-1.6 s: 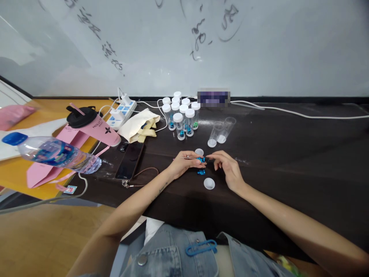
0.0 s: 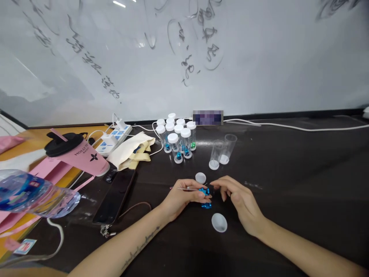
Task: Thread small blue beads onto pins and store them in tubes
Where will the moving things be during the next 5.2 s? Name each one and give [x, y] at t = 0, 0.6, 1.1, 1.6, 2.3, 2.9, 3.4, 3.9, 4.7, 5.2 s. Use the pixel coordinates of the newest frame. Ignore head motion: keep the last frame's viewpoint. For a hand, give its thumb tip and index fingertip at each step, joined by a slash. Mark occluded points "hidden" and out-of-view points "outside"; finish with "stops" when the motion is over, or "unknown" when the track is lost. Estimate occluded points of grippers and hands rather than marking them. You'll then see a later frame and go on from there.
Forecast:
right hand: [234, 193]/[213, 187] [234, 193]/[212, 188] [233, 193]/[212, 189] [233, 195]/[211, 188] [233, 194]/[211, 188] [213, 193]/[214, 201] [213, 194]/[213, 198] [214, 193]/[210, 187] [226, 193]/[210, 189] [227, 194]/[210, 186]

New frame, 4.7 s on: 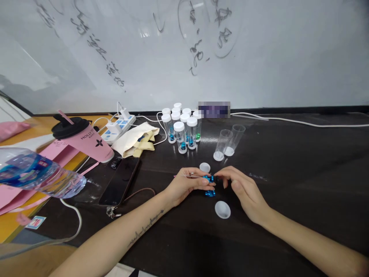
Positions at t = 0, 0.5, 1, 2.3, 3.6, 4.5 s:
right hand: [233, 181]/[216, 177] [234, 181]/[215, 175] [234, 182]/[216, 174] [234, 182]/[215, 173] [218, 183]/[216, 182] [218, 181]/[215, 180]

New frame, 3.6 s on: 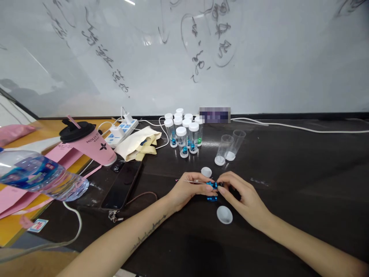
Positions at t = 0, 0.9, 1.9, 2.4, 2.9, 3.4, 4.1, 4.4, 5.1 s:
right hand: [220, 187]/[217, 187] [219, 186]/[217, 184] [219, 187]/[217, 185] [220, 184]/[219, 190] [220, 185]/[217, 187] [220, 185]/[218, 184] [234, 183]/[218, 180] [235, 183]/[218, 179] [239, 184]/[217, 180]

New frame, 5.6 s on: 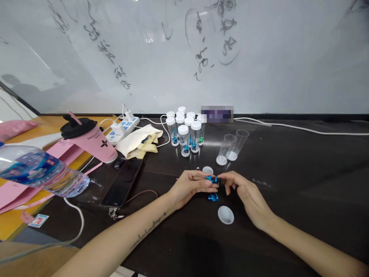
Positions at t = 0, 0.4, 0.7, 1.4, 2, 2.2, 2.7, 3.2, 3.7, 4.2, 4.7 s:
small shiny blue bead piece: [213, 179] [215, 183] [213, 182] [213, 182] [212, 182] [212, 181] [212, 182] [214, 183] stops
right hand: [242, 185]/[219, 179] [221, 186]/[217, 182] [232, 184]/[218, 179] [239, 185]/[218, 179] [237, 186]/[218, 181] [238, 186]/[218, 177] [239, 185]/[219, 179] [221, 188]/[219, 187] [221, 190]/[221, 187] [223, 186]/[221, 191] [221, 188]/[221, 186]

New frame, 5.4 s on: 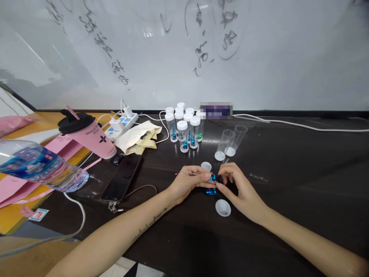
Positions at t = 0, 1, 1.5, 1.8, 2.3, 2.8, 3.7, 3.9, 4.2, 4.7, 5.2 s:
right hand: [219, 182]/[218, 176] [241, 177]/[218, 170] [244, 178]/[219, 169] [242, 179]/[218, 170] [242, 179]/[218, 170] [241, 180]/[218, 171] stops

